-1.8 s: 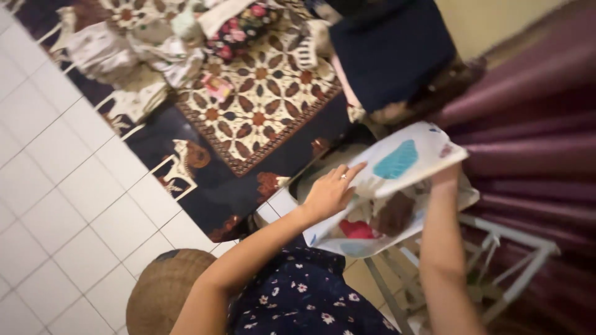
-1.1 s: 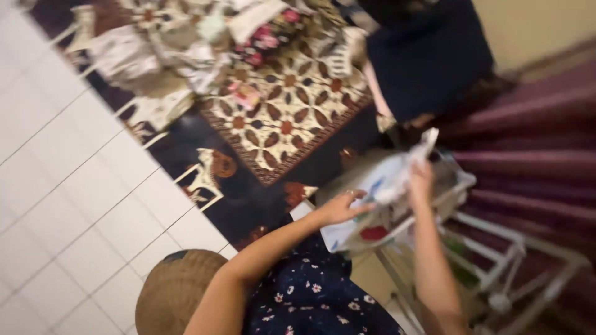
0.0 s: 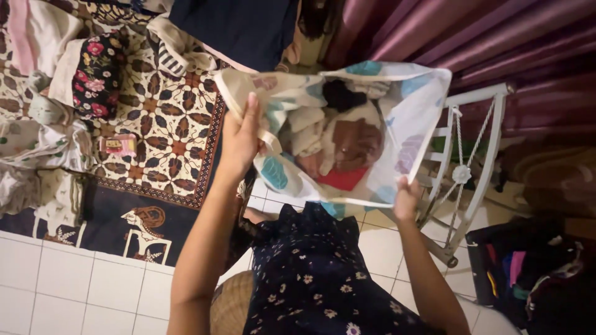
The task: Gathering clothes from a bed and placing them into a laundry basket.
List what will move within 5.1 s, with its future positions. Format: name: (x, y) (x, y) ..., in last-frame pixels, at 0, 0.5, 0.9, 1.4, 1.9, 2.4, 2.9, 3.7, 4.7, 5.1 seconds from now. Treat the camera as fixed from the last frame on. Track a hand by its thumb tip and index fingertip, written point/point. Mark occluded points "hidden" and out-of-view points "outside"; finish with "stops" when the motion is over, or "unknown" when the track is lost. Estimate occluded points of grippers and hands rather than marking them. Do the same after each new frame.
white leaf-print laundry basket: (337, 138) (336, 152) (341, 145) (338, 145) (327, 149) stops
folded white garment: (14, 189) (14, 189) (14, 189) (14, 189) (14, 189) (28, 151) (14, 164) (221, 181) (322, 130) (327, 129)
folded cream patterned garment: (63, 195) (63, 195) (63, 195) (63, 195) (63, 195) (63, 195) (72, 180) (326, 163) (336, 184) (334, 183)
left hand: (253, 96)/(271, 108) (317, 127)/(312, 147) (300, 128)/(298, 136) (239, 128)/(236, 127) (37, 201)/(22, 207) (7, 167)/(39, 180) outside (201, 192)/(179, 156) (327, 159)/(324, 150) (307, 179)/(304, 163)
right hand: (403, 176)/(402, 177) (400, 186)/(399, 184) (392, 179)/(402, 167) (292, 204)/(285, 184) (266, 167)/(276, 147) (126, 222)/(131, 207) (87, 181)/(96, 180) (333, 171)/(345, 148) (345, 196)/(348, 184) (348, 152)/(345, 147)

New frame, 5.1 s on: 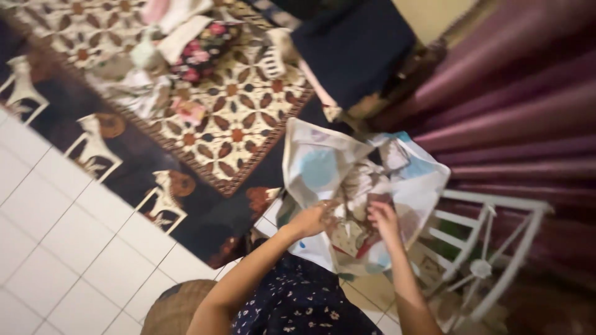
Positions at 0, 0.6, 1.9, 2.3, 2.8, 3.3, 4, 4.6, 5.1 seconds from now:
white leaf-print laundry basket: (361, 197) (361, 197) (361, 197) (361, 197) (347, 188) (377, 194) (363, 198) (359, 194) (359, 194)
folded white garment with colorful prints: (135, 86) (135, 86) (130, 117) (259, 185) (357, 198) hidden hidden hidden hidden
black floral garment with cream band: (197, 47) (197, 47) (225, 75) (295, 158) (385, 202) hidden hidden hidden hidden
small pink folded cloth: (188, 110) (179, 115) (238, 96) (328, 174) (406, 227) hidden hidden hidden hidden
left hand: (332, 218)/(333, 202) (115, 115)/(74, 96) (96, 96)/(123, 102) (264, 134)/(275, 139) (293, 187)/(294, 191) (323, 218)/(327, 218) (301, 188)/(301, 194) (209, 215)/(195, 194) outside
right hand: (372, 210)/(371, 205) (191, 123)/(197, 106) (237, 92)/(244, 88) (314, 181)/(316, 180) (393, 224)/(396, 222) (305, 213)/(306, 209) (326, 172)/(339, 147) (237, 197)/(237, 172) (29, 221)/(25, 182)

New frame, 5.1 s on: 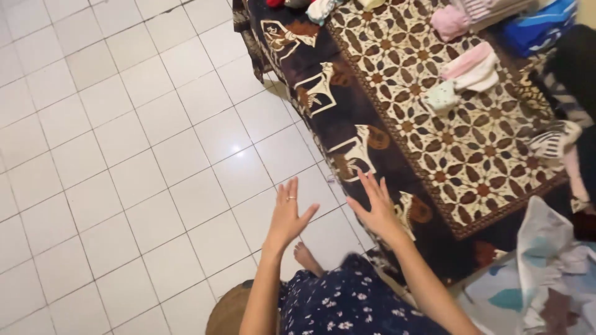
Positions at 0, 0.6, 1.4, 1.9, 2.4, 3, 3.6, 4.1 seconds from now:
red rolled socks: (274, 3) (274, 3) outside (299, 10) outside stops
pink rolled socks: hidden outside outside (346, 33) (336, 21) stops
white and blue socks: (321, 9) (321, 9) (321, 9) (321, 9) (321, 9) (322, 21) (320, 10) outside
red and blue bunny socks: hidden outside outside outside outside outside (329, 1) outside
left hand: (318, 207)/(295, 179) (250, 107)/(246, 103) (278, 1)/outside (294, 23)/(305, 18) outside outside outside outside
right hand: (350, 201)/(362, 171) (315, 77)/(318, 73) outside (336, 49)/(352, 39) (323, 36)/(349, 28) (316, 12)/(336, 15) outside/(330, 12) outside

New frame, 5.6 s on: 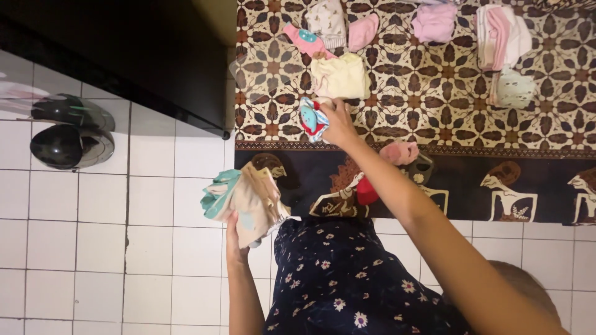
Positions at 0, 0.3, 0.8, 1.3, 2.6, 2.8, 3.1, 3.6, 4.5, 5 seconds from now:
red rolled socks: (367, 191) (367, 191) (367, 191) (373, 187) (405, 234) (443, 249) (548, 287) outside outside outside
folded beige and teal clothes: (247, 203) (257, 193) (279, 187) (296, 183) (331, 192) (374, 191) (473, 201) outside outside outside
white and blue socks: (313, 122) (310, 127) (401, 152) (379, 170) (407, 224) (446, 244) (549, 285) outside outside outside
red and blue bunny socks: (310, 118) (309, 125) (402, 149) (381, 168) (415, 226) (458, 247) (571, 291) outside outside outside
white rolled socks: (323, 103) (320, 106) (396, 131) (386, 148) (415, 203) (459, 224) (576, 269) outside outside outside
left hand: (234, 213)/(242, 204) (250, 204)/(253, 194) (273, 196)/(273, 184) (291, 193)/(290, 183) (323, 192)/(323, 184) (369, 190)/(366, 184) (464, 200)/(460, 201) outside outside outside
right hand: (318, 133)/(319, 107) (320, 136)/(311, 110) (395, 166)/(398, 136) (380, 182)/(382, 160) (400, 228)/(410, 209) (440, 246)/(451, 230) (534, 287)/(549, 271) outside outside outside

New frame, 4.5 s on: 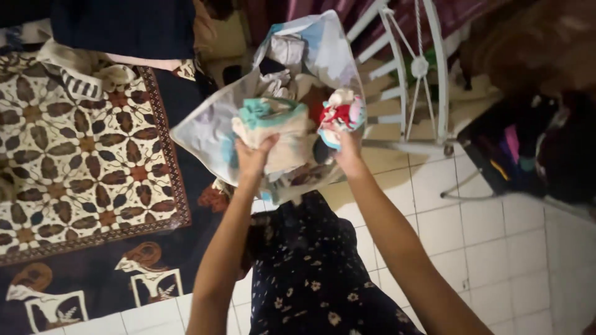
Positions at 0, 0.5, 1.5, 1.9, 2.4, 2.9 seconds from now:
white leaf-print laundry basket: (284, 107) (284, 107) (291, 100) (288, 99) (293, 105) (292, 118)
red rolled socks: (335, 115) (320, 144) hidden hidden (318, 169) (318, 169)
folded beige and teal clothes: (275, 133) (292, 133) (289, 134) hidden hidden hidden
white and blue socks: (335, 130) (331, 143) (324, 150) hidden hidden hidden
red and blue bunny socks: (345, 114) (330, 142) hidden hidden hidden hidden
white rolled socks: (342, 98) (331, 128) (331, 125) (331, 123) hidden hidden
left hand: (274, 139)/(254, 133) (289, 139)/(263, 133) (242, 158)/(238, 154) (248, 118)/(249, 122) (291, 120)/(284, 116) (276, 175)/(253, 160)
right hand: (331, 128)/(333, 119) (323, 149)/(335, 143) (308, 142)/(311, 127) (297, 160)/(282, 142) (320, 130)/(318, 105) (319, 122)/(322, 102)

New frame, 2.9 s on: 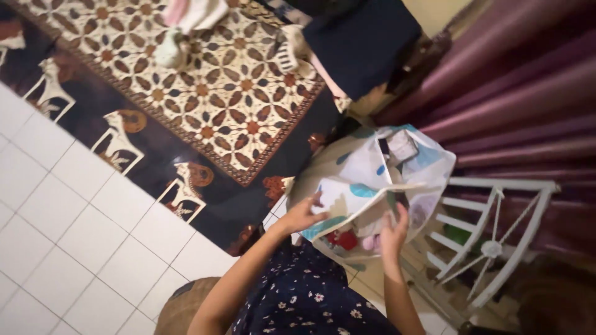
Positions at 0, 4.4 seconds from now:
left hand: (328, 217)/(321, 192) outside
right hand: (385, 213)/(399, 203) outside

